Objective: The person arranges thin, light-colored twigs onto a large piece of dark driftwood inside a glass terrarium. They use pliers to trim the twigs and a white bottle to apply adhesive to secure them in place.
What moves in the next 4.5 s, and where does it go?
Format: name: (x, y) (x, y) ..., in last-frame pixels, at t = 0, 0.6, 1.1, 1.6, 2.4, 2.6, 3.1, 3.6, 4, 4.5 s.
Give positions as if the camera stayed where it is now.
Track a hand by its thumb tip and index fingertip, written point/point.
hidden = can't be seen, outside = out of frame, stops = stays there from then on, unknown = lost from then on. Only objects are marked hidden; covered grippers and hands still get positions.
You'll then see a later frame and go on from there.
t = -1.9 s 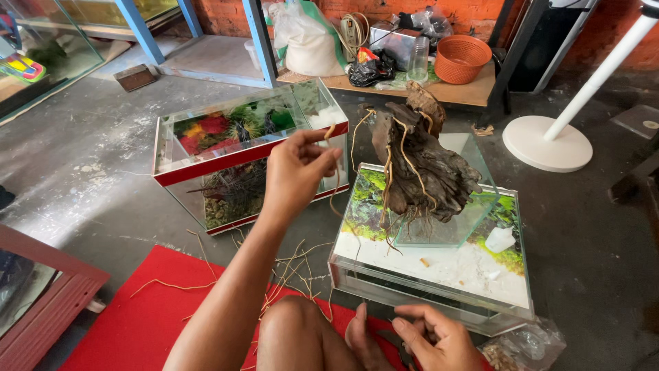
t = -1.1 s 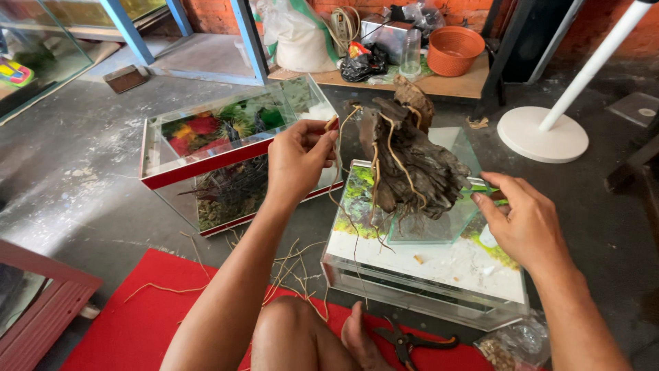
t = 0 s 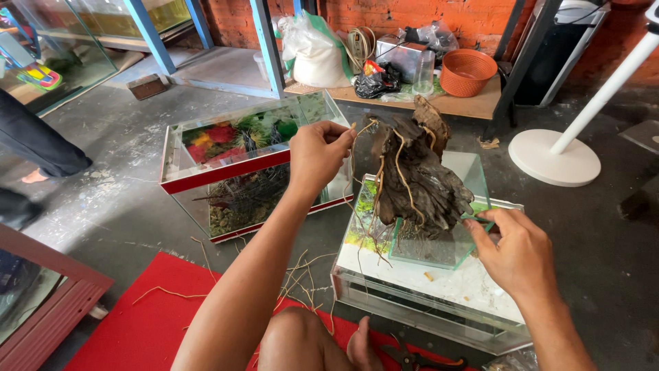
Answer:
long thin pale twig: (347, 191) (349, 186) (350, 184) (351, 185) (356, 187) (354, 188) (355, 183) (359, 185) (360, 185) (363, 176)
left hand: (354, 131)/(353, 141) (361, 123)/(356, 134) (362, 121)/(357, 134) (363, 121)/(358, 136) (376, 137)/(374, 143) (378, 136)/(374, 146) (370, 136)/(365, 146) stops

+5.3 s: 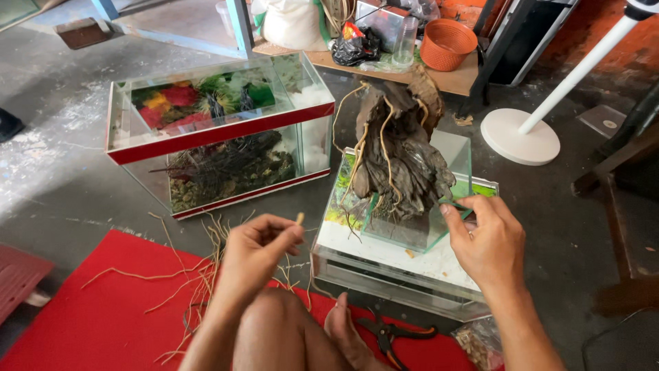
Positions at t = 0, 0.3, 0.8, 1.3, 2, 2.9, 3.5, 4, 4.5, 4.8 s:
long thin pale twig: (295, 232) (329, 262) (360, 240) (373, 221) (373, 206) (377, 178) (376, 168) (464, 159) (461, 151) (460, 141)
left hand: (302, 232)/(299, 227) (325, 245)/(321, 242) (351, 204)/(348, 209) (373, 164)/(371, 173) (388, 157)/(384, 165) (390, 110)/(391, 104) (395, 103)/(385, 100) (427, 287)/(413, 256) (448, 264)/(409, 223) (437, 259)/(404, 224)
right hand: (445, 209)/(458, 204) (449, 221)/(471, 197) (383, 300)/(382, 289) (395, 275)/(394, 270) (389, 249)/(389, 246) (385, 227)/(380, 229) (392, 235)/(390, 228) (490, 207)/(487, 199) (478, 196)/(474, 194) (478, 198)/(473, 198)

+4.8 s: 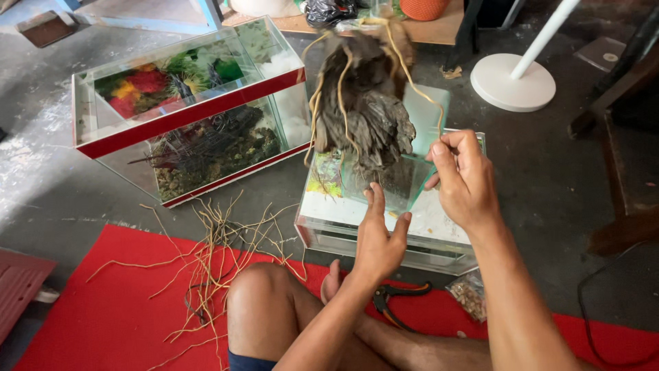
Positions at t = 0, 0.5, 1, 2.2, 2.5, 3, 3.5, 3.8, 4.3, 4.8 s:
long thin pale twig: (417, 88) (441, 97) (400, 182) (391, 187) (394, 197) (378, 208) (403, 216) (415, 160) (389, 125) (381, 124)
left hand: (409, 214)/(376, 184) (396, 213)/(374, 180) (390, 211)/(387, 196) (385, 197)/(389, 206) (390, 211)/(391, 214) (370, 225)/(372, 226) (378, 247)/(381, 242) (376, 261)/(378, 255) (375, 229)/(379, 227) (363, 224)/(368, 222)
right hand: (441, 146)/(438, 147) (443, 155)/(436, 155) (401, 238)/(398, 236) (392, 244)/(390, 243) (393, 247)/(391, 246) (375, 264)/(373, 258) (395, 221)/(397, 229) (422, 132)/(420, 144) (387, 57)/(395, 27) (381, 61)/(388, 30)

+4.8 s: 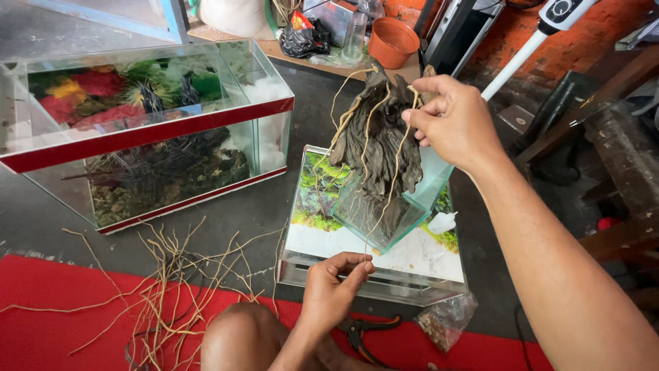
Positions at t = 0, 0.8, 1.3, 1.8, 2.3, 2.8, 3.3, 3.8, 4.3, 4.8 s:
long thin pale twig: (396, 170) (392, 178) (391, 182) (399, 181) (393, 180) (392, 181) (393, 182) (394, 183) (395, 184) (382, 186)
left hand: (369, 265)/(372, 263) (360, 266)/(362, 265) (377, 256)/(375, 241) (398, 247)/(402, 255) (395, 246)/(399, 256) (396, 253)/(400, 253) (413, 228)/(411, 221) (407, 225)/(408, 215) (398, 226)/(399, 220) (364, 257)/(369, 252)
right hand: (406, 114)/(410, 87) (400, 123)/(403, 104) (401, 122)/(403, 105) (402, 124)/(402, 105) (396, 124)/(398, 113) (394, 123)/(395, 114) (395, 123)/(397, 113) (401, 126)/(399, 110) (404, 127)/(401, 112) (398, 136)/(403, 114)

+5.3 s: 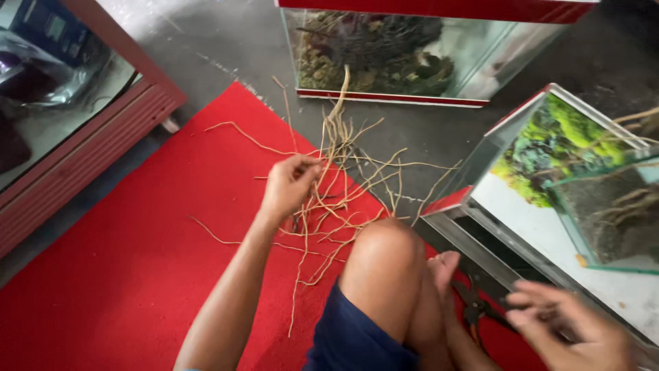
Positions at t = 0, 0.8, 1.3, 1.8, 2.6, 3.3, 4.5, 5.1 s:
pile of thin pale twigs: (335, 191) (336, 183) (346, 185) (349, 170) (338, 169) stops
slender pale twig: hidden hidden hidden hidden (321, 157) (299, 165) hidden hidden
left hand: (319, 169)/(322, 167) (337, 187)/(329, 172) (335, 197)/(336, 193) (322, 162)/(324, 138) (314, 193)/(316, 194) (320, 188)/(325, 187) (338, 177)/(317, 161) (346, 192)/(346, 188)
right hand: (515, 308)/(520, 280) (445, 343)/(450, 324) (443, 342)/(447, 324) (444, 339)/(449, 322) (443, 341)/(448, 323) (448, 342)/(451, 325) (449, 347)/(454, 332) (449, 351)/(455, 334)

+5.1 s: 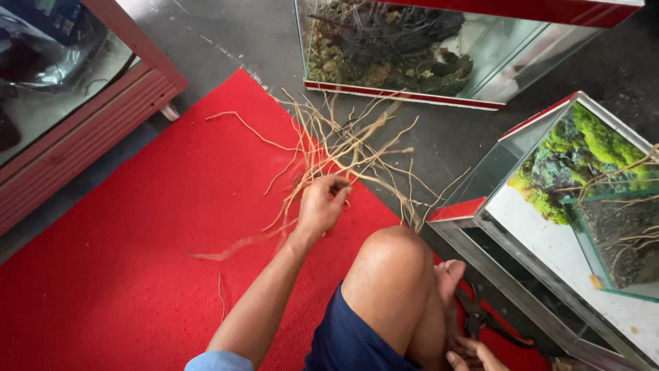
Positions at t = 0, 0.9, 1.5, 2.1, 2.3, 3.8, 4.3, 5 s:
pile of thin pale twigs: (340, 160) (350, 156) (344, 155) (344, 155) (351, 142) (342, 157) stops
curved pale twig: hidden hidden hidden (421, 149) (419, 123) (341, 118) (399, 177) hidden
left hand: (348, 190)/(348, 185) (349, 177)/(349, 170) (380, 195)/(381, 192) (391, 166)/(390, 164) (398, 153)/(398, 147) (353, 178)/(356, 177) (369, 188)/(372, 185) (343, 189)/(344, 168)
right hand: (450, 352)/(457, 334) (449, 351)/(455, 336) (448, 349)/(453, 335) (455, 355)/(459, 338) (453, 352)/(458, 337) (444, 355)/(450, 340) (441, 330)/(446, 320) (437, 273)/(445, 270)

